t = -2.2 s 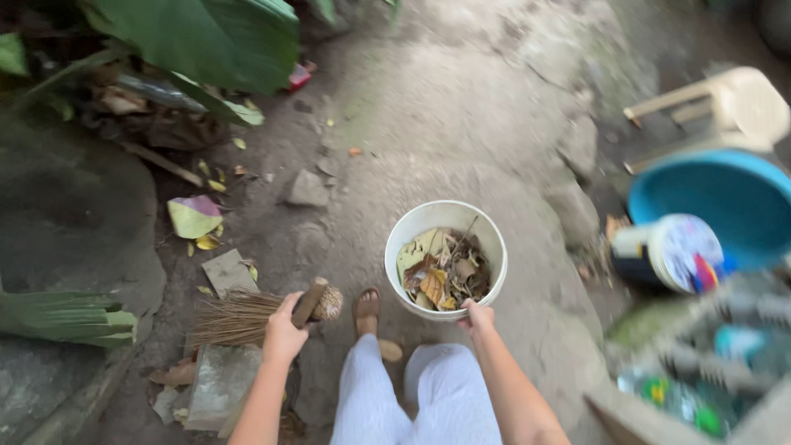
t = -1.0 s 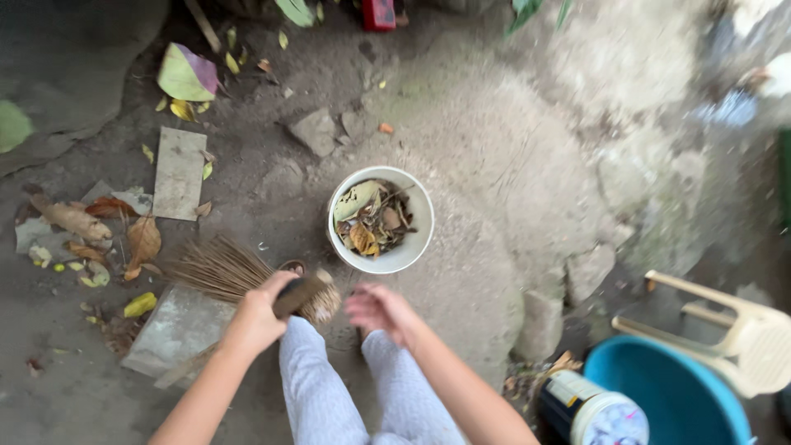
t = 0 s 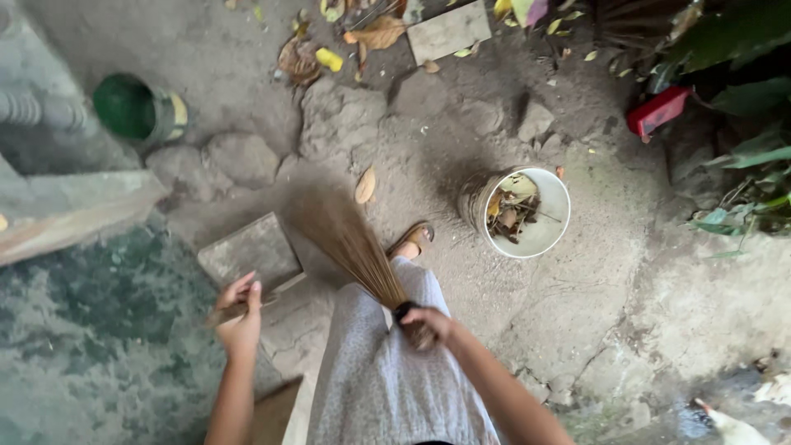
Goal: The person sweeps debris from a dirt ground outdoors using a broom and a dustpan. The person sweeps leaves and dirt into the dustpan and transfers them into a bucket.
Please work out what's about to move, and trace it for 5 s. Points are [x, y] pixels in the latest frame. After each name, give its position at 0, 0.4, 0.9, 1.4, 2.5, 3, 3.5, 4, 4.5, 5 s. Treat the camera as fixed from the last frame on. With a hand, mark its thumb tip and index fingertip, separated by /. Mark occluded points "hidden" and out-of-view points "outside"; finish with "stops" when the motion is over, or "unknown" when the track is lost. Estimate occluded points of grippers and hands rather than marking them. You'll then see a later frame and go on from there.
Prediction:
stick broom: [361, 257] [452, 194] [391, 226] [391, 228] [214, 108] [366, 84] [262, 114] [212, 96] [313, 86] [213, 45]
metal dustpan with wooden handle: [251, 257] [271, 277] [270, 261] [275, 234] [240, 155] [225, 130] [212, 143] [195, 143] [215, 119] [214, 103]
left hand: [257, 282]/[250, 273] [265, 293]/[256, 284] [272, 292]/[266, 279] [265, 271]/[260, 260] [250, 203]/[250, 191] [228, 182]/[230, 174] [222, 180]/[223, 172] [222, 183]/[223, 177] [214, 170]/[216, 159] [219, 151]/[220, 145]
right hand: [403, 318]/[403, 320] [465, 272]/[492, 256] [434, 267]/[441, 269] [409, 286]/[397, 287] [254, 155]/[250, 169] [403, 133]/[409, 148] [316, 152]/[328, 166] [221, 157]/[227, 170] [353, 134]/[357, 150] [241, 101]/[246, 116]

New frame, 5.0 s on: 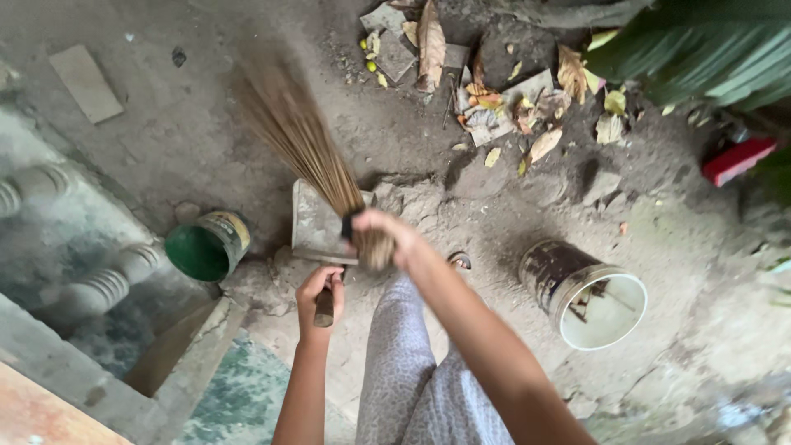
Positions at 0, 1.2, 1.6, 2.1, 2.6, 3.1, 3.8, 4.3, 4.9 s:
stick broom: [315, 158] [345, 123] [408, 149] [375, 119] [431, 177] [448, 148] [469, 240] [574, 276] [443, 271]
metal dustpan with wooden handle: [324, 222] [326, 222] [343, 186] [334, 185] [361, 181] [381, 160] [403, 175] [421, 175] [414, 177]
pile of dry leaves: [482, 89] [482, 89] [482, 89] [482, 89] [482, 89] [482, 89] [482, 89] [482, 89] [532, 183]
left hand: [336, 275]/[338, 269] [335, 270]/[339, 263] [341, 257]/[346, 250] [339, 252]/[343, 241] [329, 246]/[317, 233] [340, 237]/[330, 227] [336, 227]/[334, 221] [350, 225]/[351, 210] [379, 224]/[381, 213]
right hand: [357, 223]/[350, 223] [356, 177]/[346, 174] [407, 210]/[391, 203] [368, 179]/[359, 176] [415, 246]/[406, 240] [480, 204]/[464, 197] [486, 326]/[471, 318] [526, 324]/[528, 320] [467, 389]/[458, 361]

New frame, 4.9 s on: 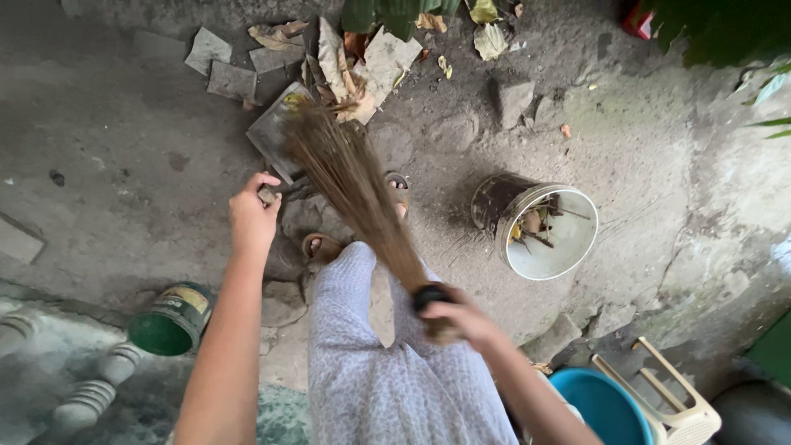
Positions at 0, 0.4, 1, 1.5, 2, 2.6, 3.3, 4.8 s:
stick broom: [365, 210] [488, 152] [449, 190] [351, 196] [358, 196] [423, 117] [438, 83] [447, 100]
metal dustpan with wooden handle: [287, 133] [302, 125] [307, 122] [288, 127] [274, 127] [270, 124] [266, 131] [261, 135]
pile of dry leaves: [344, 77] [328, 98] [306, 114] [295, 104] [274, 115] [266, 117] [267, 125] [266, 127]
right hand: [427, 310]/[422, 289] [466, 218]/[467, 209] [468, 280]/[470, 261] [403, 292]/[399, 276] [401, 271]/[386, 274] [493, 202]/[488, 193] [497, 157]/[494, 143] [483, 202]/[493, 166]

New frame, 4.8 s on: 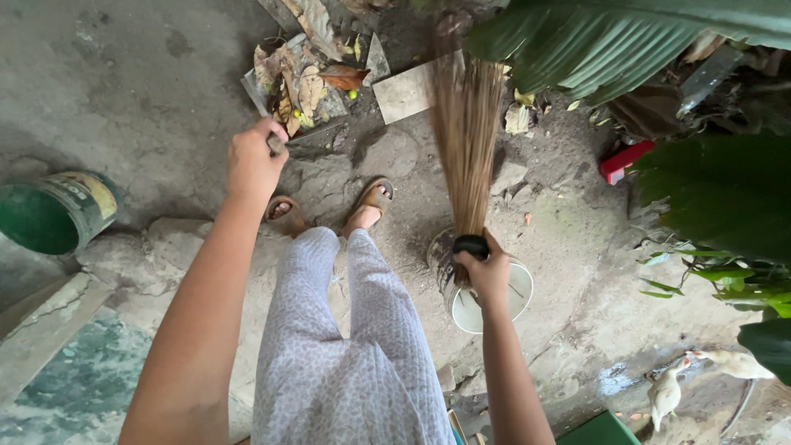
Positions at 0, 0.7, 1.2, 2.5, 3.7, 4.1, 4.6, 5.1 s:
stick broom: [470, 155] [459, 116] [430, 102] [400, 162] [330, 184] [397, 231] [481, 344] [490, 366]
metal dustpan with wooden handle: [294, 91] [297, 99] [289, 95] [255, 86] [282, 108] [374, 137] [508, 302] [513, 342]
pile of dry leaves: [300, 87] [302, 87] [294, 88] [267, 77] [288, 77] [406, 123] [590, 352] [575, 391]
left hand: [283, 148]/[281, 137] [282, 150]/[279, 139] [279, 150]/[276, 139] [242, 141]/[243, 126] [266, 148]/[259, 145] [314, 189]/[309, 183] [482, 309]/[480, 302] [549, 324]/[552, 309]
right hand: [458, 255]/[478, 228] [456, 189]/[469, 171] [449, 198]/[458, 169] [365, 250]/[379, 235] [333, 293]/[348, 265] [382, 345]/[409, 303] outside/[482, 410] outside/[470, 419]

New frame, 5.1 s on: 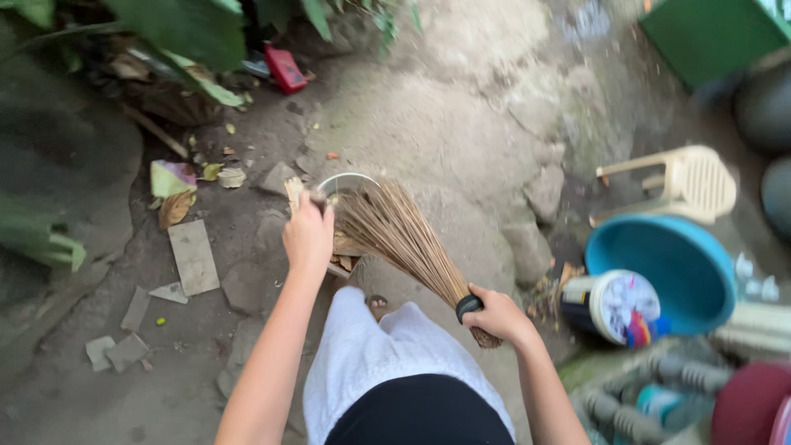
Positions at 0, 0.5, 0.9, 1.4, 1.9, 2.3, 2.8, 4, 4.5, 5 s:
stick broom: [410, 251] [429, 232] [447, 220] [452, 218] [449, 215] [451, 209] [450, 195] [439, 194] [460, 175] [386, 146]
metal dustpan with wooden handle: [336, 247] [340, 234] [343, 227] [342, 221] [337, 204] [343, 197] [321, 193] [336, 207] [333, 201] [300, 176]
pile of dry leaves: [334, 235] [318, 209] [337, 207] [359, 202] [352, 175] stops
left hand: [331, 206]/[314, 202] [356, 185]/[340, 176] [371, 144]/[354, 135] [369, 146]/[349, 129] [353, 117]/[329, 101] [368, 134]/[354, 121] [354, 120]/[335, 105] [325, 121]/[298, 112] [318, 122]/[289, 113] [205, 221]/[195, 221]
right hand: [468, 322]/[472, 286] [480, 328]/[486, 285] [494, 318]/[500, 275] [497, 306]/[502, 267] [490, 303]/[496, 264] [500, 293]/[503, 255] [504, 285]/[505, 250] [518, 258]/[512, 221] [525, 238]/[517, 216] [437, 220]/[418, 228]

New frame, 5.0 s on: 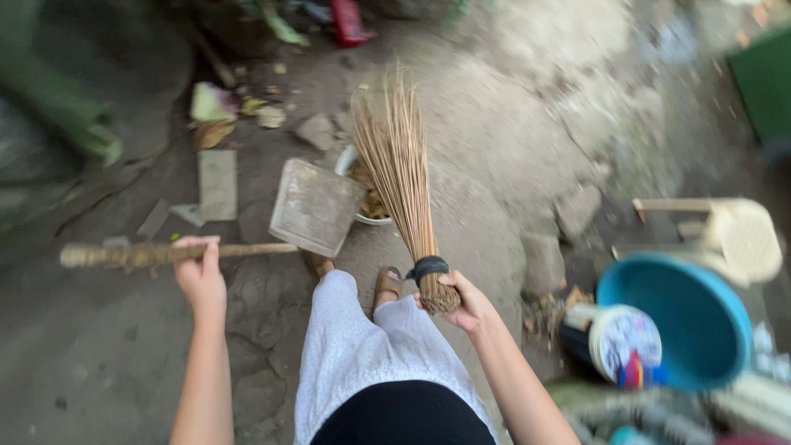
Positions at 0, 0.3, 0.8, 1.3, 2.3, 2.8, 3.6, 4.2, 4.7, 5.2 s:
stick broom: [405, 192] [304, 215] [199, 264] [166, 261] [167, 271] [127, 279] [105, 238] [43, 235] [136, 249] [162, 213]
metal dustpan with wooden handle: [314, 208] [228, 257] [107, 349] [83, 367] [98, 362] [98, 367] [90, 369] [89, 369] [95, 366] [96, 362]
left hand: [211, 243]/[202, 242] [163, 311]/[151, 312] [112, 409]/[101, 416] [114, 400]/[103, 398] [115, 393]/[98, 401] [117, 390]/[104, 393] [111, 388]/[99, 391] [110, 391]/[97, 392] [112, 387]/[101, 388] [114, 386]/[100, 390]
right hand: [444, 277]/[423, 278] [362, 260]/[350, 271] [233, 290]/[241, 295] [204, 313]/[223, 293] [217, 321]/[227, 295] [176, 269]/[183, 252] [150, 230]/[141, 206] [52, 204]/[53, 193] [189, 261]/[196, 243] [218, 231]/[225, 208]

